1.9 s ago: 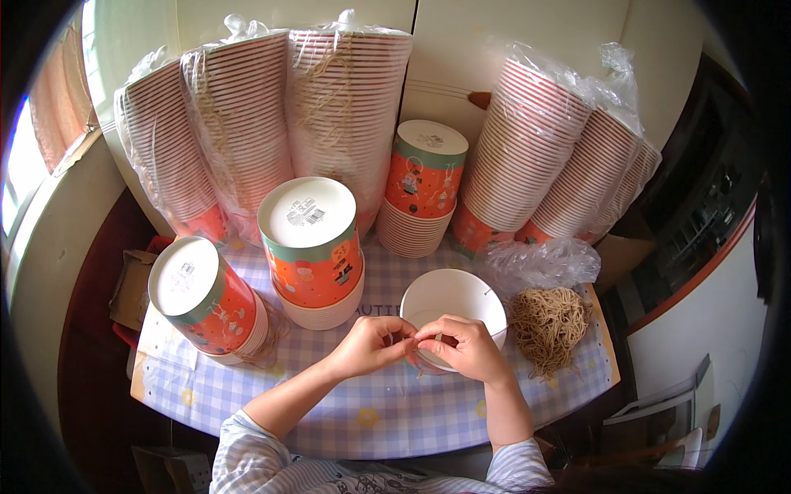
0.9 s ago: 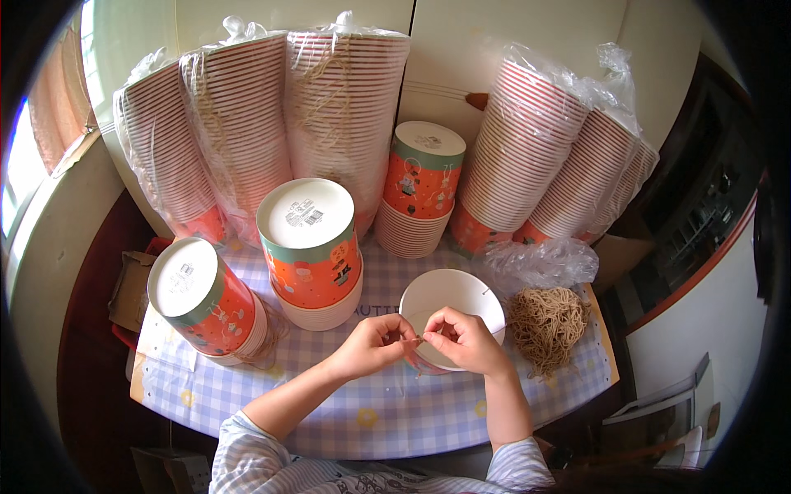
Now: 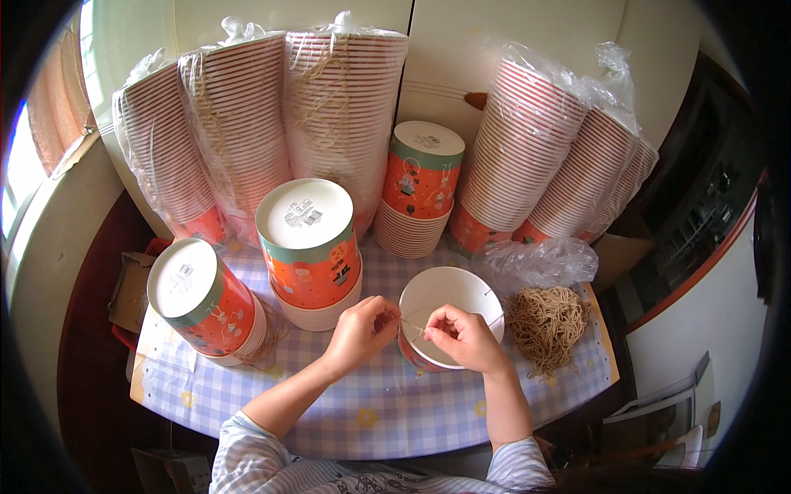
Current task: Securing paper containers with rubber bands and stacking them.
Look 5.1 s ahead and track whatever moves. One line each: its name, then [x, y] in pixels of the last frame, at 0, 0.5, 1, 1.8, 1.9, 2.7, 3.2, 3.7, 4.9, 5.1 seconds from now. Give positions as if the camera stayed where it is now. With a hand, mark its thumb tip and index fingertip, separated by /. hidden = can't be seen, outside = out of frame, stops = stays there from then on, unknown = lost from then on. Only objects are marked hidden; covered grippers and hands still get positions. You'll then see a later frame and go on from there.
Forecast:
thin tan string band: [414, 326] [423, 330] [424, 336] [422, 332] [422, 333] [417, 336] [421, 331] [420, 335] [432, 349] [417, 369]
left hand: [398, 323]/[395, 317] [414, 344]/[419, 328] [419, 341]/[420, 337] [418, 337]/[416, 332] [418, 338]/[416, 332] [416, 340]/[416, 333] [415, 340]/[414, 334] [410, 335]/[408, 332] [408, 355]/[408, 348] [403, 374]/[407, 368]
right hand: [427, 332]/[429, 330] [430, 327]/[432, 324] [430, 333]/[430, 329] [428, 337]/[428, 331] [428, 339]/[428, 330] [422, 342]/[424, 332] [427, 332]/[432, 328] [428, 333]/[432, 332] [460, 345]/[463, 332] [431, 389]/[430, 366]

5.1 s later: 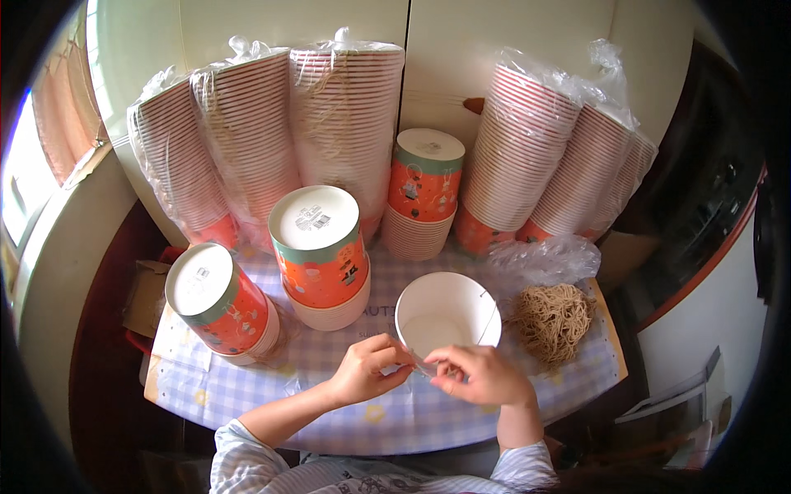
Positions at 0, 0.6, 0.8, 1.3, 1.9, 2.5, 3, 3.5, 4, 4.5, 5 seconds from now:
orange paper tub with green band: [447, 321] [438, 308] [439, 307] [436, 308] [434, 313] [434, 312] [434, 314] [432, 314] [368, 401] [173, 364] [165, 282]
thin tan string band: [420, 363] [410, 350] [410, 352] [411, 354] [406, 371] [406, 367] [405, 368] [428, 369] [415, 389] hidden hidden
left hand: [408, 369]/[411, 362] [400, 364]/[402, 355] [408, 364]/[415, 355] [408, 365]/[413, 366] [398, 341]/[400, 345] [398, 337]/[401, 339] [399, 336]/[400, 338] [386, 329]/[401, 309] [348, 361]/[349, 353] [154, 279]/[155, 266] [154, 300]/[156, 262]
right hand: [434, 382]/[433, 360] [416, 371]/[419, 370] [418, 370]/[420, 368] [415, 378]/[420, 381] [416, 395]/[424, 400] [415, 390]/[421, 393] [411, 396]/[417, 399] [445, 387]/[454, 391] [442, 437]/[470, 402] [281, 312]/[310, 281] [204, 208]/[217, 207]

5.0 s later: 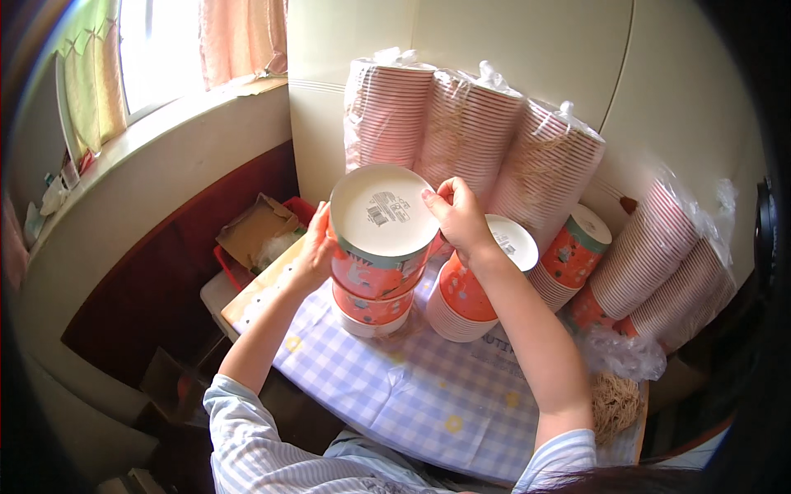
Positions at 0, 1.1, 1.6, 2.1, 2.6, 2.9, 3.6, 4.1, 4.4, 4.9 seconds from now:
orange paper tub with green band: [381, 232] [378, 263] stops
left hand: [326, 238]/[331, 206] [359, 275]/[339, 235] [357, 275]/[340, 239] [342, 277]/[324, 251] outside outside outside [482, 309]/[491, 291] [486, 283]/[491, 258] [487, 258]/[487, 238]
right hand: [421, 189]/[431, 194] [415, 229]/[417, 231] [413, 233]/[416, 235] [424, 271]/[422, 272] [453, 395]/[456, 387] [464, 405]/[464, 398] [477, 407]/[475, 400] unknown

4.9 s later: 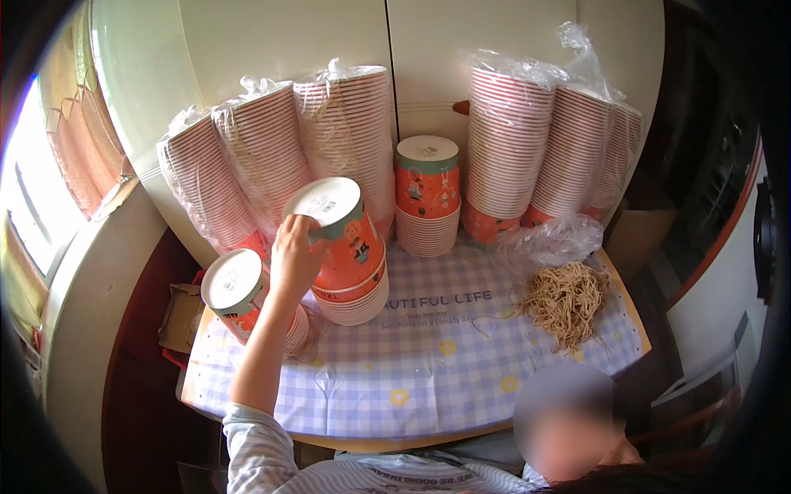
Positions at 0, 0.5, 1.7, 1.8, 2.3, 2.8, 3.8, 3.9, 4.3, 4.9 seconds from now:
orange paper tub with green band: [336, 232] [417, 224] [453, 287] [451, 289] [438, 286] [434, 285] stops
thin tan string band: [489, 321] [489, 321] hidden hidden [481, 332] [491, 321] [468, 284] stops
left hand: [322, 243]/[311, 227] [335, 232]/[330, 227] [415, 318]/[409, 306] [418, 320]/[410, 310] [403, 311]/[396, 306] [405, 318]/[387, 298] [460, 297]/[462, 293] stops
right hand: outside outside [488, 301]/[487, 291] [484, 307]/[484, 294] [483, 334]/[489, 331] [489, 316]/[491, 315] [473, 283]/[476, 272] stops

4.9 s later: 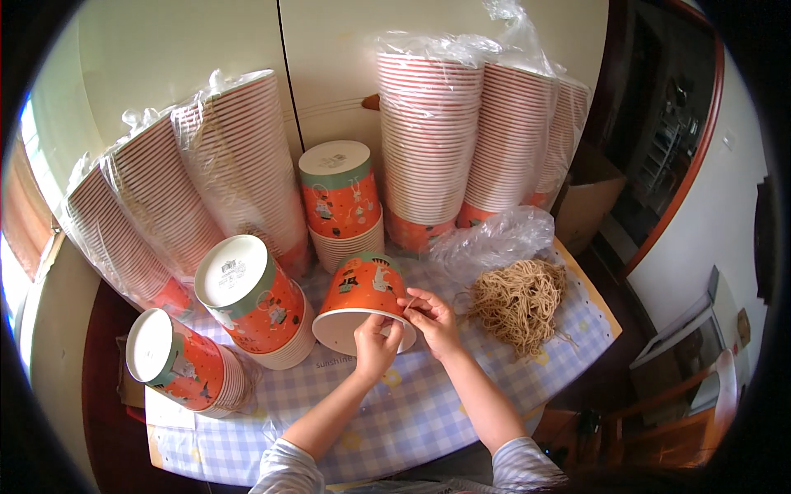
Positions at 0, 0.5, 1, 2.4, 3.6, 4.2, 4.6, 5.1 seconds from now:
orange paper tub with green band: [365, 304] [365, 307] [364, 298] [343, 321] [333, 322] [345, 321] stops
thin tan string band: [407, 305] [400, 317] [398, 319] [400, 317] [381, 316] [398, 312] [399, 321] [404, 331]
left hand: [398, 319]/[396, 314] [391, 324]/[391, 321] [380, 334]/[382, 330] [378, 331]/[388, 321] [365, 321]/[369, 309] [381, 316]/[378, 308] [383, 312]/[383, 309] [404, 341]/[407, 336]
right hand: [407, 310]/[408, 290] [405, 326]/[407, 303] [402, 323]/[408, 298] [405, 316]/[404, 318] outside [413, 320]/[415, 297] [415, 326]/[421, 322] [404, 327]/[409, 325]

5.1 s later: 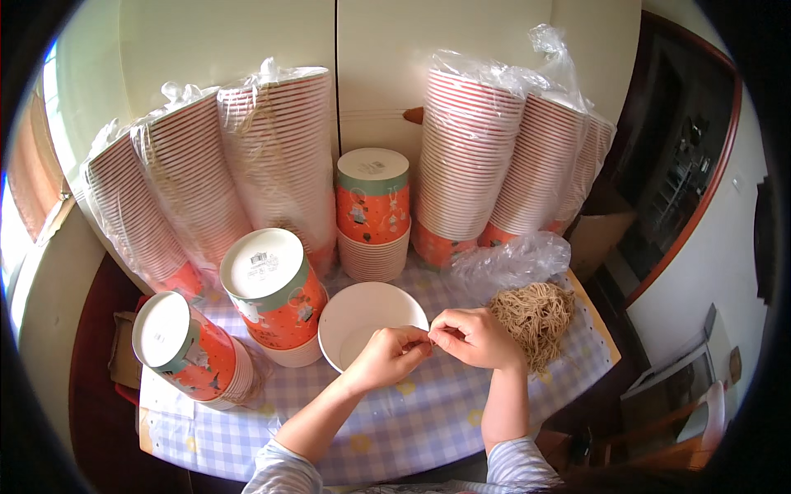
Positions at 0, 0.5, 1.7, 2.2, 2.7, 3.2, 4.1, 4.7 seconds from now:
thin tan string band: [430, 338] [426, 332] [420, 330] [409, 327] [415, 336] [415, 335] [420, 338] [420, 340]
left hand: [428, 349]/[430, 344] [417, 335]/[420, 335] [411, 335]/[406, 330] [408, 330]/[399, 323] [409, 343]/[403, 336] [404, 336]/[405, 331] [410, 337]/[410, 315] [413, 340]/[411, 312]
right hand: [432, 335]/[437, 333] [435, 333]/[430, 326] [422, 337]/[426, 324] [414, 334]/[415, 321] [419, 332]/[425, 315] [416, 333]/[422, 317] [420, 330]/[422, 314] [423, 334]/[423, 320]

